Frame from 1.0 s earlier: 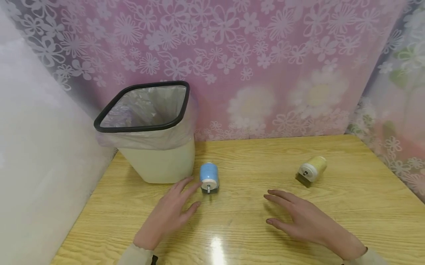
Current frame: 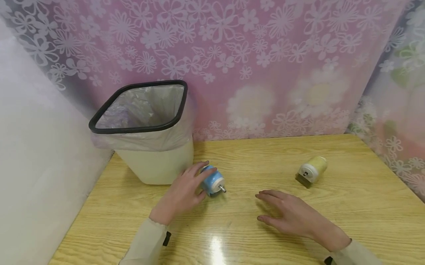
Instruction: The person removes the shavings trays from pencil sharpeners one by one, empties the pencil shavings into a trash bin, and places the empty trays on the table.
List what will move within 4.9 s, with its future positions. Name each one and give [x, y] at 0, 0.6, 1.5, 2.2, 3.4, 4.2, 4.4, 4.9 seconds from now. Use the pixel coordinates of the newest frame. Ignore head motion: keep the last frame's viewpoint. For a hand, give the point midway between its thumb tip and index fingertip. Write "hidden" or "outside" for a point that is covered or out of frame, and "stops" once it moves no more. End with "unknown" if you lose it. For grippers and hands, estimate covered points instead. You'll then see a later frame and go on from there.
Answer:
blue pencil sharpener: [213, 180] [212, 183] [211, 188] [222, 197] [227, 199] stops
clear plastic shavings tray: [217, 193] hidden hidden hidden [241, 203] [243, 203] stops
left hand: [216, 181] [221, 181] [220, 187] [229, 198] [235, 201] stops
right hand: [261, 207] [261, 207] [260, 200] [250, 199] [245, 202] stops

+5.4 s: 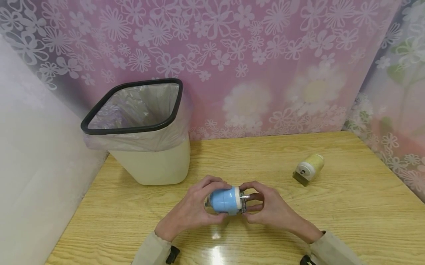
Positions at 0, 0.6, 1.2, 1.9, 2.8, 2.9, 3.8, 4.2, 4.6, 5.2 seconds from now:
blue pencil sharpener: [225, 200] [225, 202] [224, 202] [222, 202] [217, 201] [216, 201] [211, 198] stops
clear plastic shavings tray: [242, 202] [243, 204] [243, 204] [243, 204] [241, 205] [242, 204] [252, 194] [256, 187] [260, 182] [262, 181]
left hand: [233, 202] [234, 203] [233, 204] [231, 205] [226, 203] [225, 202] [219, 199] [218, 198] [217, 194] [215, 184]
right hand: [245, 201] [245, 204] [248, 204] [250, 204] [252, 205] [252, 205] [262, 197] [266, 190] [269, 184] [271, 183]

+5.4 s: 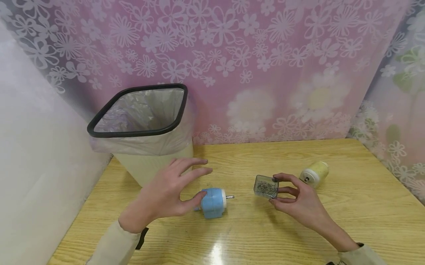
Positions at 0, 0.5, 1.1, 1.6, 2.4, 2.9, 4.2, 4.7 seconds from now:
clear plastic shavings tray: [266, 187] [266, 187] [267, 185] [264, 165] [251, 145] [241, 134] [220, 114] [212, 106]
left hand: [214, 182] [192, 155] [157, 137] stops
right hand: [276, 189] [275, 189] [276, 187] [274, 167] [261, 146] [252, 136] [230, 115] [224, 108]

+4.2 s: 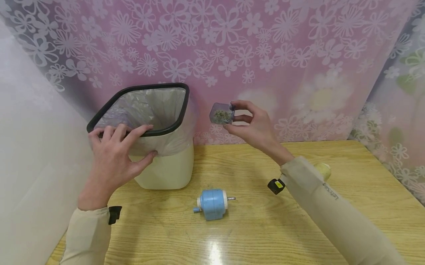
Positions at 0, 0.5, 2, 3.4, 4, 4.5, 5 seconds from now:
clear plastic shavings tray: [222, 114] [214, 106] [187, 95] [169, 91] [166, 94] [163, 96] [160, 96]
right hand: [232, 116] [226, 108] [197, 96] [174, 90] [171, 91] [167, 89] [166, 90]

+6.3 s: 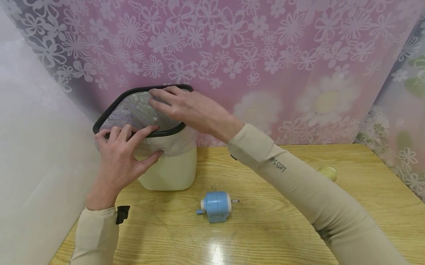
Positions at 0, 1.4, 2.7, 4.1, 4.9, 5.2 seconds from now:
clear plastic shavings tray: [158, 98] [179, 97] [199, 106] [228, 129] [242, 141] [246, 147]
right hand: [169, 104] [186, 97] [210, 107] [239, 130] [254, 143] [257, 149]

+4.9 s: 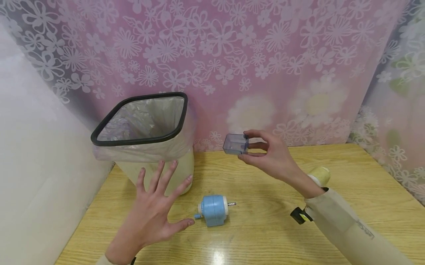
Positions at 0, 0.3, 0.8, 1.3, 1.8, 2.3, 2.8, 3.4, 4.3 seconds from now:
clear plastic shavings tray: [235, 144] [239, 150] [243, 160] [251, 172] [259, 182] [264, 189] [267, 194] [258, 205] [238, 212]
left hand: [198, 199] [203, 202] [211, 209] [216, 215] [221, 221] [223, 222] [222, 222] [212, 222] [203, 226]
right hand: [246, 145] [249, 151] [253, 161] [262, 173] [269, 182] [275, 188] [277, 195] [266, 204] [246, 213]

